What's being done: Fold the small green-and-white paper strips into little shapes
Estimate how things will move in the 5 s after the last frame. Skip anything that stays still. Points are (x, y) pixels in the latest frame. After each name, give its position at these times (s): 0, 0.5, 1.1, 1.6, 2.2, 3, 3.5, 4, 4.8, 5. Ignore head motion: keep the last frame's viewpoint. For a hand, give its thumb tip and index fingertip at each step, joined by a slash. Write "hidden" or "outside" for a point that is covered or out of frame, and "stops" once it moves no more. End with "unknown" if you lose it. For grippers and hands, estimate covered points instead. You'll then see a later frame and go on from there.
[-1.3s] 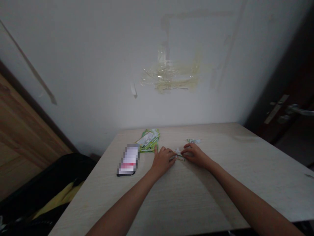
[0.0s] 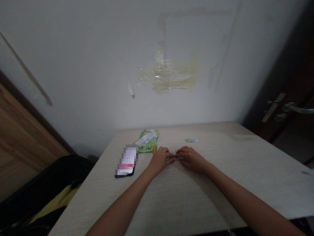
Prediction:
left hand: (175, 160)/(175, 157) (174, 158)/(174, 158) (175, 156)/(174, 156) (173, 154)/(174, 154) (174, 156)/(174, 156) (176, 155)/(174, 155) (176, 154)/(174, 155) (172, 157)/(173, 155) (168, 157)/(173, 154) (167, 157)/(173, 154)
right hand: (181, 160)/(175, 158) (179, 161)/(175, 159) (178, 156)/(177, 156) (178, 154)/(177, 154) (178, 155)/(177, 154) (177, 156)/(177, 154) (175, 156)/(177, 154) (179, 157)/(178, 152) (184, 157)/(179, 153) (184, 157)/(179, 153)

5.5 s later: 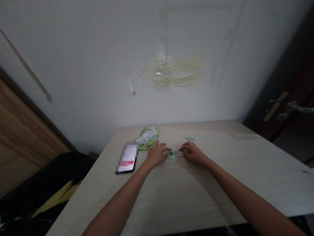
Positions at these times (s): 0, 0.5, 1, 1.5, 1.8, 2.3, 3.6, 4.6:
left hand: (168, 155)/(172, 151) (172, 154)/(174, 151) (176, 150)/(174, 152) (176, 153)/(174, 151) (174, 153)/(174, 152) (169, 155)/(172, 151) (170, 154)/(171, 153) (169, 151)/(169, 149)
right hand: (184, 154)/(180, 151) (181, 154)/(179, 149) (176, 153)/(179, 149) (177, 153)/(179, 149) (179, 153)/(179, 149) (184, 152)/(179, 149) (185, 152)/(182, 151) (183, 149)/(183, 149)

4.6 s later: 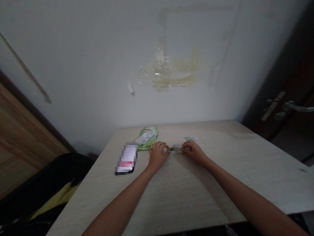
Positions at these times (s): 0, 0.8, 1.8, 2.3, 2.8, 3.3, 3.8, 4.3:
left hand: (168, 151)/(169, 149) (169, 151)/(170, 151) (171, 153)/(172, 150) (172, 154)/(174, 150) (174, 155)/(174, 151) (175, 156)/(175, 151) (173, 154)/(174, 152) (176, 156)/(176, 151)
right hand: (183, 149)/(183, 149) (182, 154)/(179, 154) (180, 156)/(174, 155) (182, 154)/(177, 151) (181, 153)/(179, 152) (182, 153)/(181, 153) (182, 154)/(181, 154) (182, 156)/(179, 157)

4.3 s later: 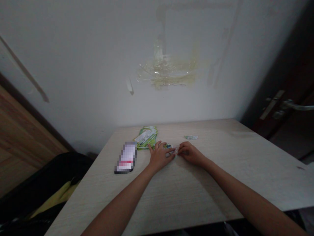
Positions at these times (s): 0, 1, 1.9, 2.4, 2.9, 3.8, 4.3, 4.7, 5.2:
right hand: (181, 154)/(178, 156) (177, 154)/(176, 155) (176, 153)/(175, 153) (176, 153)/(175, 154) (177, 153)/(176, 153) stops

